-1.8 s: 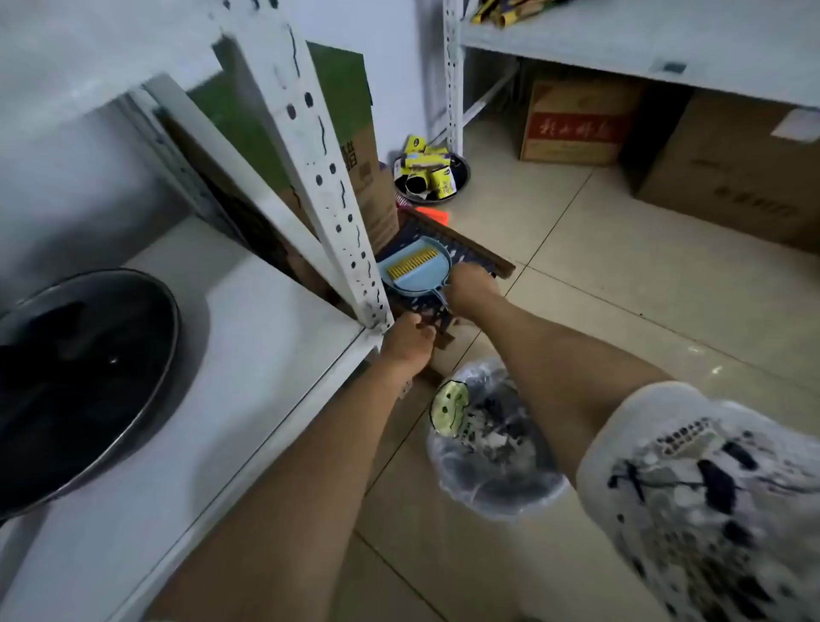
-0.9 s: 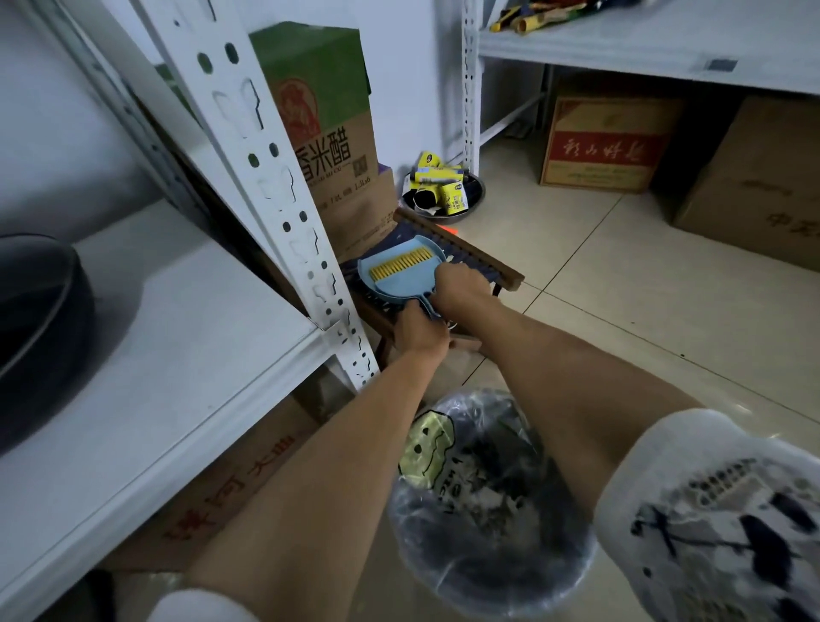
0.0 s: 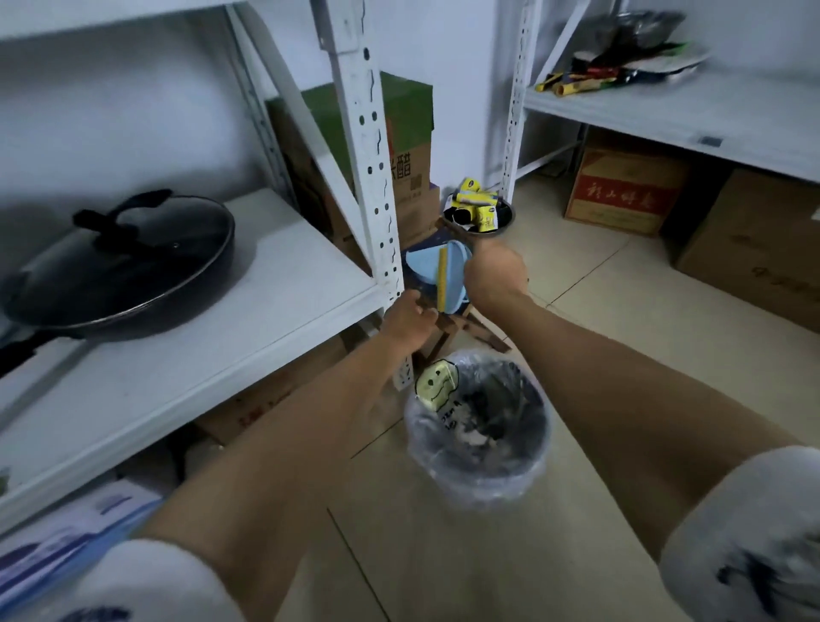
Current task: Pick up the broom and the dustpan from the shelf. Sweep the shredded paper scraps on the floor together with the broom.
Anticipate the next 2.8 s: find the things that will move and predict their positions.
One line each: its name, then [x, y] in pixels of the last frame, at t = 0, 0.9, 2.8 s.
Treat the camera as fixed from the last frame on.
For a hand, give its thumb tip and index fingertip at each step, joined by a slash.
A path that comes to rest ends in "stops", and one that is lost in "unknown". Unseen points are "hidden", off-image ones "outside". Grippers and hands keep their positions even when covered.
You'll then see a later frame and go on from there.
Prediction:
small blue hand broom with yellow bristles: [450, 277] [161, 532] hidden
left hand: [436, 310]/[422, 300] [66, 530]/[66, 508] [72, 457]/[73, 436]
right hand: [483, 261]/[484, 258] [179, 493]/[190, 488] [157, 448]/[163, 431]

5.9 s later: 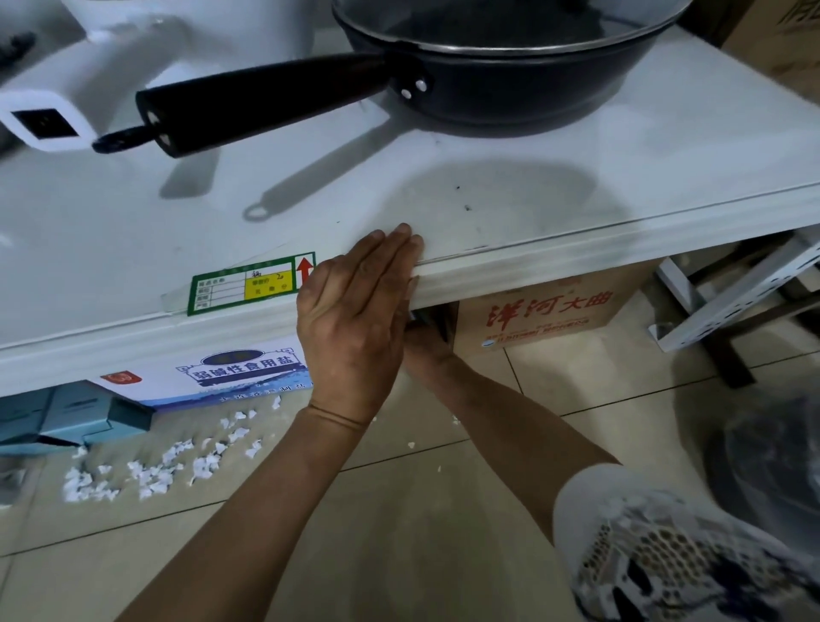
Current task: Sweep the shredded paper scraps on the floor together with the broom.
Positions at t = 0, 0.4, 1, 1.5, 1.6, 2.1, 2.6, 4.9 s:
small blue hand broom with yellow bristles: hidden [440, 374] [411, 371] [455, 425] [455, 433] [401, 411] [298, 441] [95, 515]
white shredded paper scraps: [167, 467] [167, 467] [167, 467] [167, 467] [167, 467] [167, 467] [167, 467] [254, 441]
right hand: [396, 332]/[400, 327] [393, 422]/[400, 421] [425, 384]/[425, 376] [487, 446]/[479, 438] [486, 446]/[479, 437] [434, 405]/[430, 388] [327, 411]/[319, 408] [133, 502]/[138, 499]

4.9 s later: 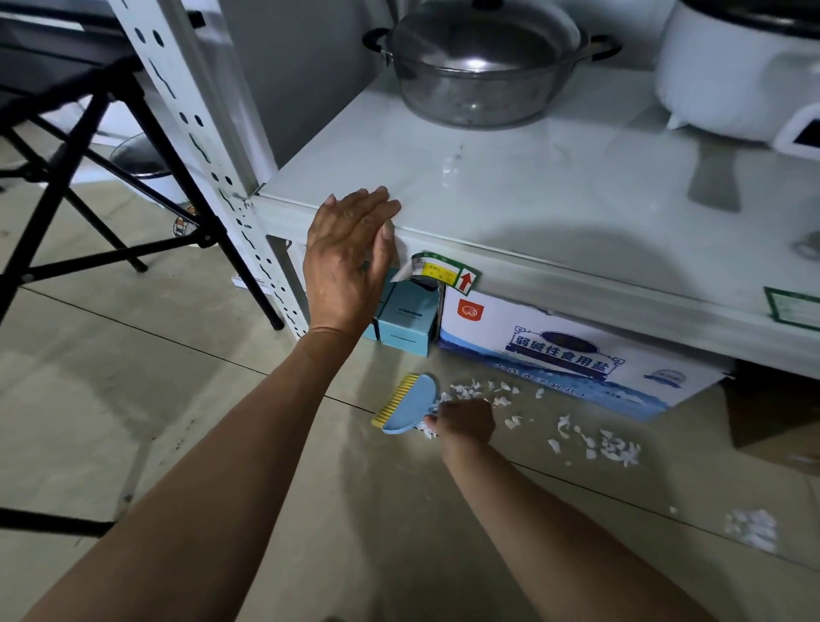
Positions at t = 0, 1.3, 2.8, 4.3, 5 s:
small blue hand broom with yellow bristles: [407, 404] hidden [651, 487] [664, 469] [801, 547]
white shredded paper scraps: [525, 417] [623, 449] [670, 529] outside outside
left hand: [381, 215]/[390, 201] [663, 291]/[667, 266] [668, 286]/[677, 266] [762, 326]/[778, 288] outside
right hand: [438, 412]/[438, 411] [511, 382]/[509, 389] [688, 524]/[699, 524] [690, 479]/[705, 477] outside

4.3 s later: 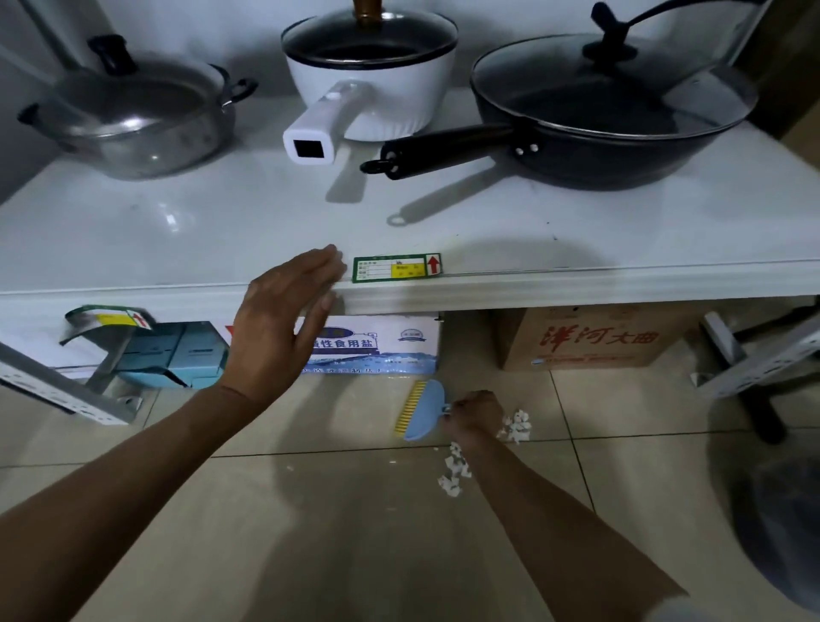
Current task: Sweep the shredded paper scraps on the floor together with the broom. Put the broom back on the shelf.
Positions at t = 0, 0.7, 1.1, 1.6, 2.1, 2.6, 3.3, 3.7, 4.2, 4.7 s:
small blue hand broom with yellow bristles: [422, 409] [525, 428] [438, 460] [545, 464] [525, 411] [536, 465] [581, 476] [607, 471] [680, 399] [736, 372]
white shredded paper scraps: [471, 454] [490, 472] [521, 445] [534, 462] [532, 475] [552, 460] [563, 430] [564, 434] [573, 443] [573, 443]
left hand: [328, 291]/[339, 260] [487, 274]/[494, 255] [487, 274]/[494, 254] [486, 276]/[495, 254] [484, 279]/[493, 254] [487, 278]/[493, 252] [484, 279]/[492, 256] [493, 278]/[497, 257] [734, 395]/[734, 361] [754, 369]/[758, 374]
right hand: [437, 409]/[453, 403] [547, 429]/[555, 434] [473, 455]/[469, 451] [580, 463]/[579, 460] [549, 413]/[556, 411] [568, 473]/[568, 463] [618, 452]/[605, 442] [644, 457]/[632, 445] [722, 388]/[714, 390] [755, 374]/[739, 376]

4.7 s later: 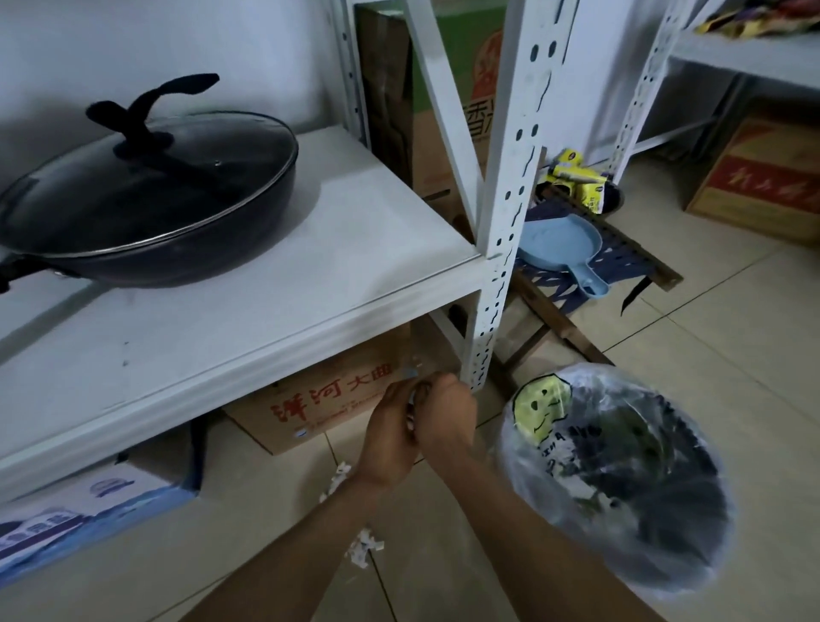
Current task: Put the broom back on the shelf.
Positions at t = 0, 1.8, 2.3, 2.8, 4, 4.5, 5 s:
small blue hand broom with yellow bristles: [413, 398] hidden hidden [446, 428] [451, 387] [410, 448] [378, 461]
right hand: [431, 391]/[425, 395] [477, 323]/[488, 289] [476, 326]/[487, 290] [476, 324]/[489, 290] [472, 327]/[488, 289] [473, 329]/[490, 292] [393, 476]/[371, 445]

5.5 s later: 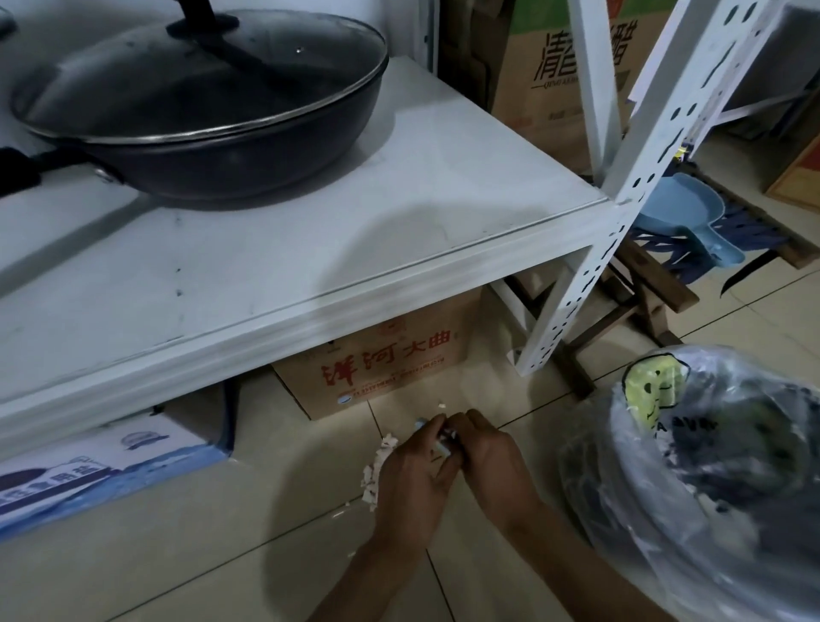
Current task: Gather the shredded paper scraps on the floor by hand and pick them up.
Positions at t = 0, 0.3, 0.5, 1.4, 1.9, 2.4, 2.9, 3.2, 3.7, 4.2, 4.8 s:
small blue hand broom with yellow bristles: [437, 433] [442, 389] [424, 423] [372, 501] [360, 468] [442, 465] [423, 485] [408, 497] [407, 535] [439, 447] [449, 451]
white shredded paper scraps: [378, 472] [400, 490] [393, 493] [382, 545] [383, 536] [384, 532] [372, 553] [369, 553] [363, 558] [374, 555] [374, 553]
left hand: [455, 453]/[447, 412] [386, 481]/[386, 457] [356, 513]/[349, 481] [339, 536]/[338, 496] [331, 544]/[335, 505] [345, 465]/[355, 413] [342, 557]/[336, 515] [359, 589]/[336, 533] [370, 601]/[341, 536] [367, 577]/[330, 513] [361, 583]/[332, 505]
right hand: [445, 444]/[445, 438] [463, 400]/[462, 396] [437, 469]/[436, 456] [419, 555]/[393, 532] [393, 502]/[375, 486] [463, 494]/[457, 483] [441, 525]/[434, 511] [425, 554]/[417, 544] [409, 578]/[411, 569] [474, 470]/[471, 464] [476, 496]/[482, 482]

